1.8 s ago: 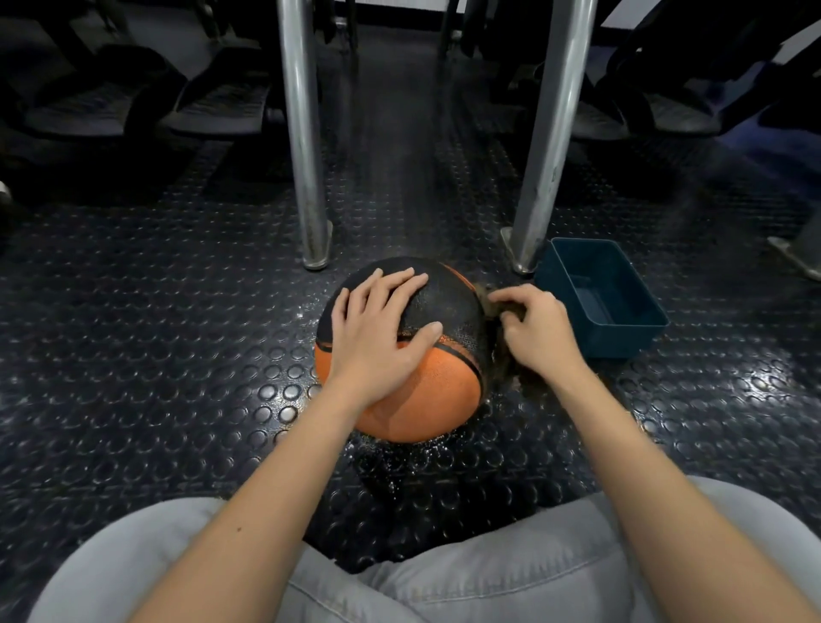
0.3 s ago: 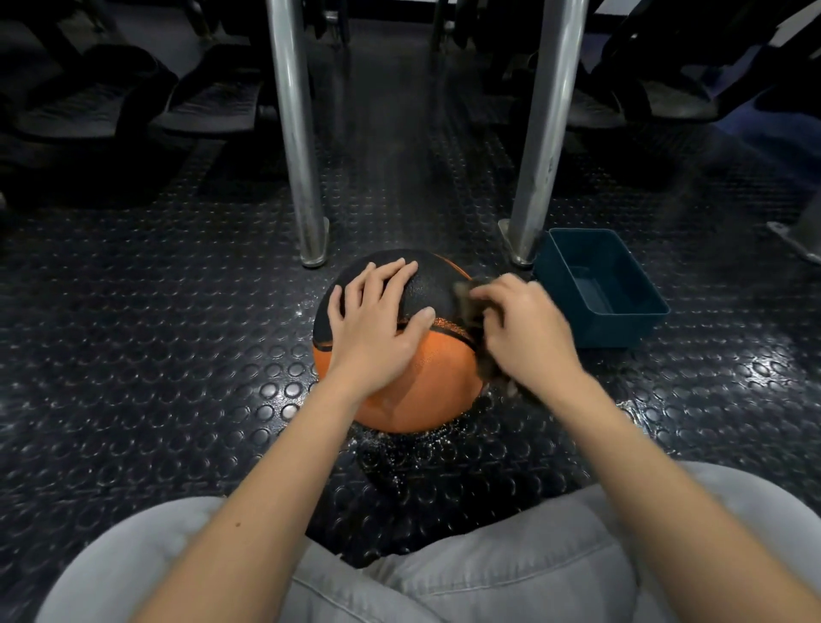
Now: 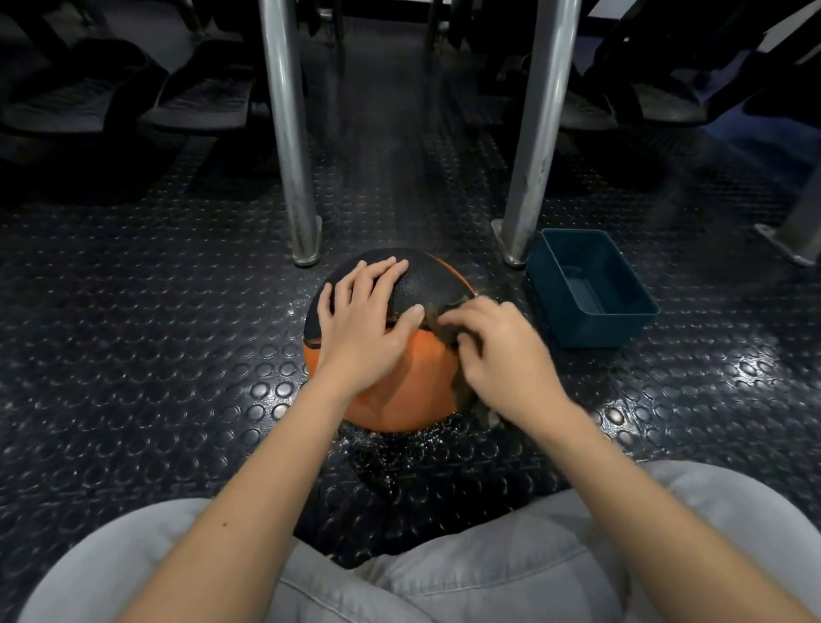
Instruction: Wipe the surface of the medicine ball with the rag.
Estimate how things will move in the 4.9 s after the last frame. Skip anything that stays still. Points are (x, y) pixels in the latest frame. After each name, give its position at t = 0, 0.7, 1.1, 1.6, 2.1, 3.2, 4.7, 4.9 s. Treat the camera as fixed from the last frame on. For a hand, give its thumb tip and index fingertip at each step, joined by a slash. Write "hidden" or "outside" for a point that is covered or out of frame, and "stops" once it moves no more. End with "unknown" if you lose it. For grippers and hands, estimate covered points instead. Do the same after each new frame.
orange and black medicine ball: (391, 340) (393, 339) (398, 344) (405, 351) (434, 352) (390, 348) (385, 344) (378, 341)
dark olive rag: (462, 360) (457, 356) (450, 349) (517, 347) (548, 364) (465, 304) (490, 331) (442, 346)
left hand: (419, 299)/(404, 256) (419, 303)/(407, 254) (417, 301)/(421, 271) (422, 320)/(430, 300) (419, 308)/(430, 286) (400, 293)/(399, 271) (404, 304)/(386, 251) (393, 297)/(369, 247)
right hand: (465, 330)/(440, 315) (465, 328)/(439, 313) (454, 308)/(432, 288) (510, 308)/(489, 294) (545, 328)/(522, 315) (470, 283)/(452, 265) (497, 302)/(483, 287) (450, 327)/(433, 316)

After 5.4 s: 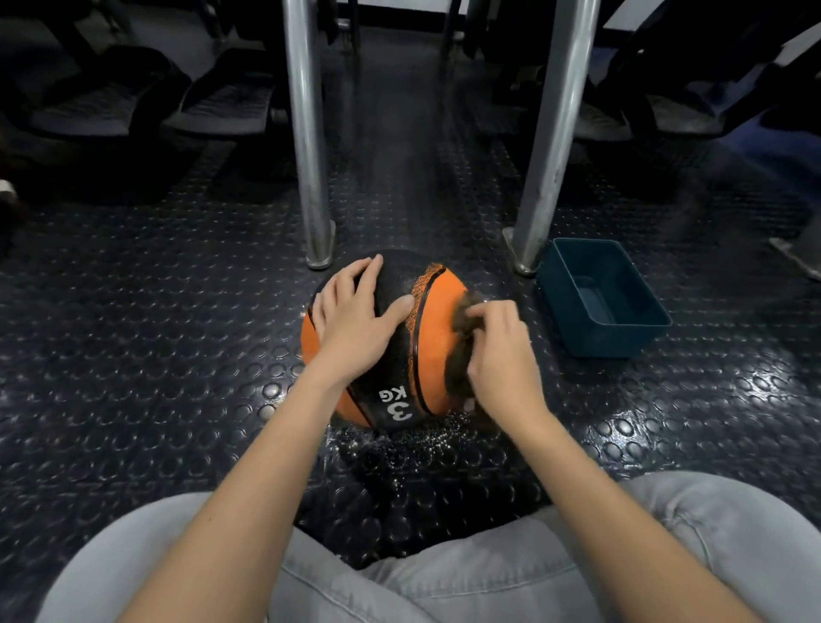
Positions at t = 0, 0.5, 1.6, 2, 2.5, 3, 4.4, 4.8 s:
orange and black medicine ball: (389, 340) (391, 340) (385, 339) (386, 339) (398, 346) (400, 345) (407, 361) (404, 358)
dark olive rag: (463, 356) (465, 368) (410, 367) (432, 329) (465, 342) (506, 358) (514, 330) (516, 345)
left hand: (404, 290)/(377, 247) (405, 284)/(376, 245) (395, 288)/(366, 248) (396, 291)/(369, 249) (424, 308)/(402, 258) (420, 308)/(409, 261) (444, 319)/(426, 308) (429, 305)/(416, 285)
right hand: (485, 332)/(472, 318) (486, 356)/(475, 337) (425, 367)/(403, 357) (446, 339)/(427, 326) (475, 323)/(458, 308) (501, 320)/(486, 304) (498, 300)/(498, 272) (502, 313)/(495, 295)

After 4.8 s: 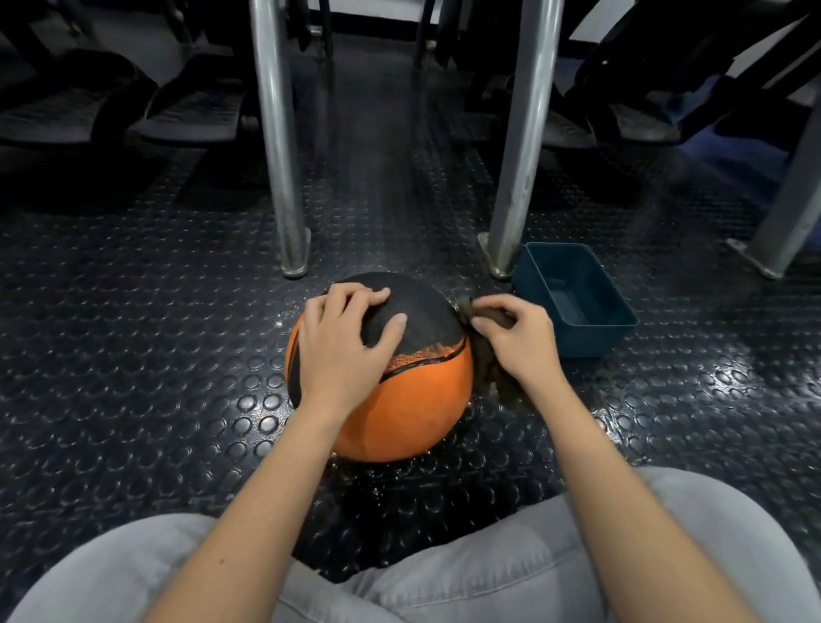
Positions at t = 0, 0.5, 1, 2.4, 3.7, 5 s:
orange and black medicine ball: (380, 366) (377, 370) (374, 366) (363, 364) (364, 338) (351, 334)
dark olive rag: (491, 349) (461, 347) (449, 355) (474, 358) (447, 316) (422, 351)
left hand: (403, 312)/(390, 293) (396, 315)/(390, 300) (375, 309)/(372, 294) (359, 309)/(353, 291) (407, 306)/(406, 276) (381, 295)/(380, 266)
right hand: (476, 318)/(469, 301) (447, 322)/(439, 300) (440, 330)/(429, 311) (462, 324)/(453, 307) (460, 305)/(443, 288) (435, 333)/(420, 318)

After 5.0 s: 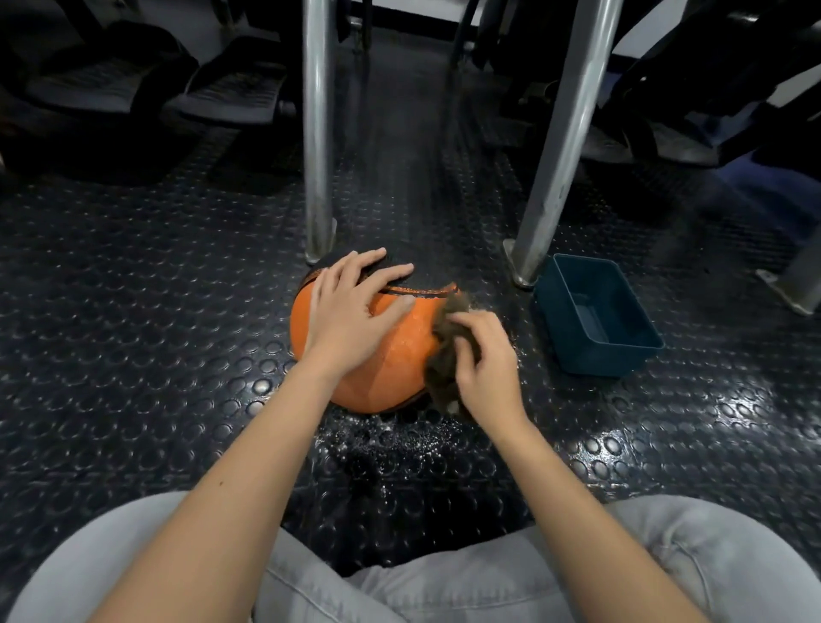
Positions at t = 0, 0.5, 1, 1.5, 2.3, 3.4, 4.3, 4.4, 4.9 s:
orange and black medicine ball: (378, 329) (378, 329) (380, 330) (374, 326) (391, 329) (414, 340) (416, 342) (415, 342) (437, 354)
dark olive rag: (448, 353) (475, 337) (457, 342) (464, 359) (482, 359) (526, 284) (503, 250) (481, 306) (534, 263)
left hand: (413, 292)/(414, 263) (413, 292)/(414, 262) (395, 272)/(408, 256) (339, 265)/(304, 264) (319, 268)/(319, 292) (421, 304)/(419, 269) (423, 309)/(417, 270) (427, 312)/(421, 272) (456, 346)/(458, 302)
right hand: (462, 336)/(449, 319) (486, 330)/(478, 314) (475, 319)/(466, 299) (461, 331)/(460, 309) (479, 325)/(468, 323) (541, 260)/(542, 231) (518, 280)/(507, 240) (501, 308)/(483, 283) (564, 277)/(546, 243)

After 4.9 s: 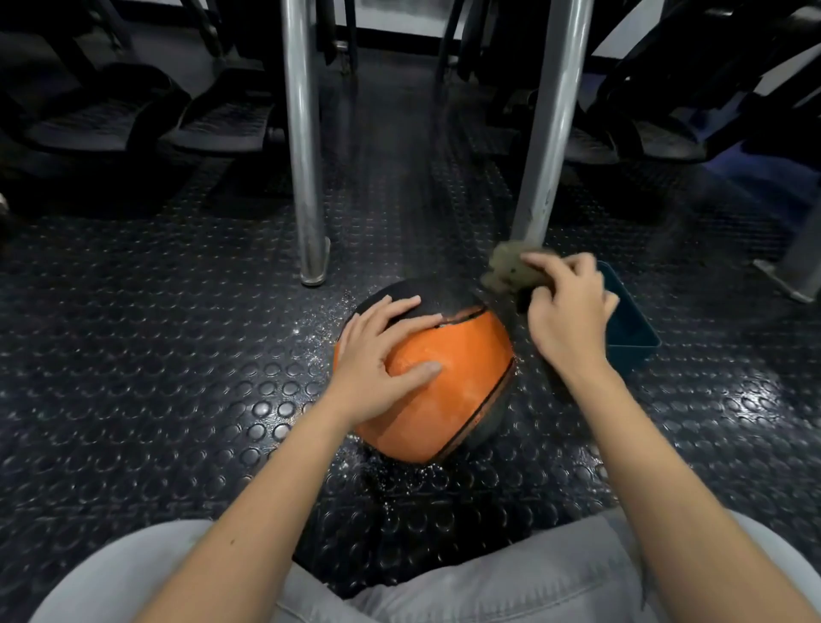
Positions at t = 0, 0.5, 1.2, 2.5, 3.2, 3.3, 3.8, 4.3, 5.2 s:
orange and black medicine ball: (425, 369) (417, 371) (402, 388) (403, 386) (381, 383) (382, 385) (389, 382) (379, 377) (371, 358)
dark olive rag: (517, 272) (458, 313) (427, 334) (458, 329) (491, 294) (458, 348) (458, 351) (508, 323) (473, 281)
left hand: (442, 360)/(443, 316) (414, 293)/(407, 272) (382, 297)/(371, 288) (396, 303)/(382, 289) (343, 299)/(349, 287) (346, 300)/(351, 287) (365, 291)/(364, 282) (376, 295)/(359, 278) (387, 296)/(358, 262)
right hand: (547, 285)/(527, 252) (487, 314)/(454, 295) (460, 330)/(425, 311) (491, 324)/(451, 317) (514, 284)/(488, 240) (479, 322)/(441, 296) (471, 333)/(436, 313) (525, 307)/(493, 276) (507, 297)/(484, 254)

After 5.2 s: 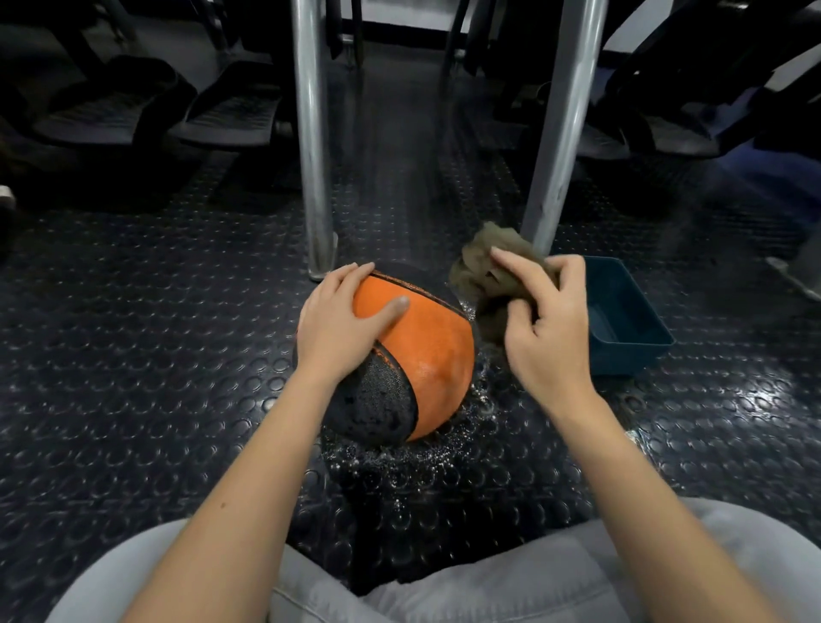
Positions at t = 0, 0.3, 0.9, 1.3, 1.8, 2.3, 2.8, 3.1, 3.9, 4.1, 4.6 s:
dark olive rag: (491, 276) (496, 321) (481, 338) (492, 353) (482, 294) (453, 336) (486, 333) (456, 318) (438, 341) (500, 313) (448, 317)
left hand: (402, 292)/(371, 257) (411, 292)/(381, 258) (405, 290)/(378, 258) (409, 291)/(380, 258) (408, 291)/(379, 258) (406, 290)/(377, 257) (403, 291)/(377, 262) (419, 339)/(409, 272) (409, 311)/(396, 261) stops
right hand: (526, 293)/(503, 249) (526, 330)/(498, 296) (497, 354)/(470, 321) (513, 358)/(492, 322) (509, 315)/(490, 270) (488, 346)/(457, 302) (507, 344)/(491, 305) (480, 339)/(440, 319) (473, 354)/(431, 345) (521, 339)/(492, 309) (479, 343)/(443, 318)

